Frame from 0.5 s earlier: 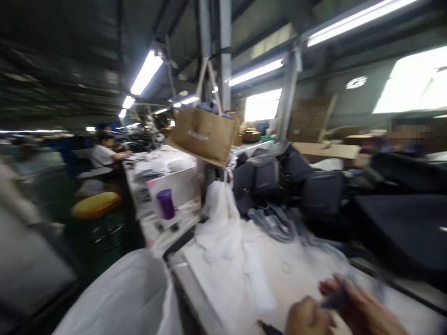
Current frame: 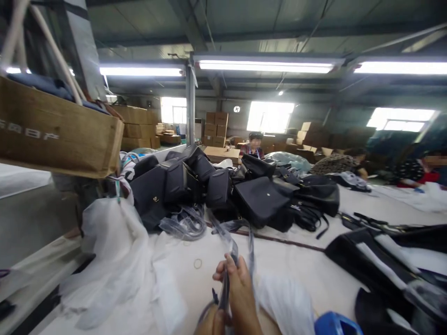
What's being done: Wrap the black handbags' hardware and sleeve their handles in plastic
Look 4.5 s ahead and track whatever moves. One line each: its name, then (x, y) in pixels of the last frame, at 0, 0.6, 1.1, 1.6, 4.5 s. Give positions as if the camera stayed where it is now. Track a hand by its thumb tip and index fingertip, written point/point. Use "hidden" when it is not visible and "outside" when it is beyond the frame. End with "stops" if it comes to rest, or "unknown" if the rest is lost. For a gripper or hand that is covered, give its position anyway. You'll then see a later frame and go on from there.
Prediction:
long clear plastic handle sleeve: (229, 248) (212, 258) (214, 268) (217, 254) (227, 278)
right hand: (229, 257)/(224, 263) (215, 293)/(208, 286) (222, 301)/(215, 296) (211, 280)/(205, 288) (265, 271)/(264, 265)

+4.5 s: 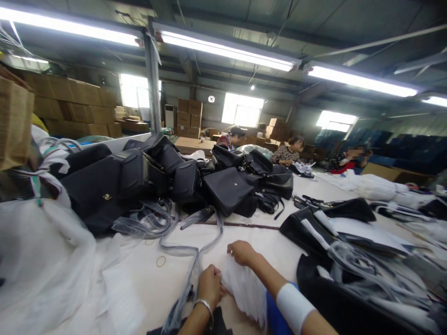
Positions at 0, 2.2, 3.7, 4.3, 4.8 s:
black handbag with buckle: (213, 327) (213, 327) outside outside outside
small white wrapping sheet: (234, 274) outside hidden outside outside
left hand: (218, 275)/(222, 275) outside unknown
right hand: (228, 256)/(228, 250) (177, 313)/(177, 298) outside outside outside

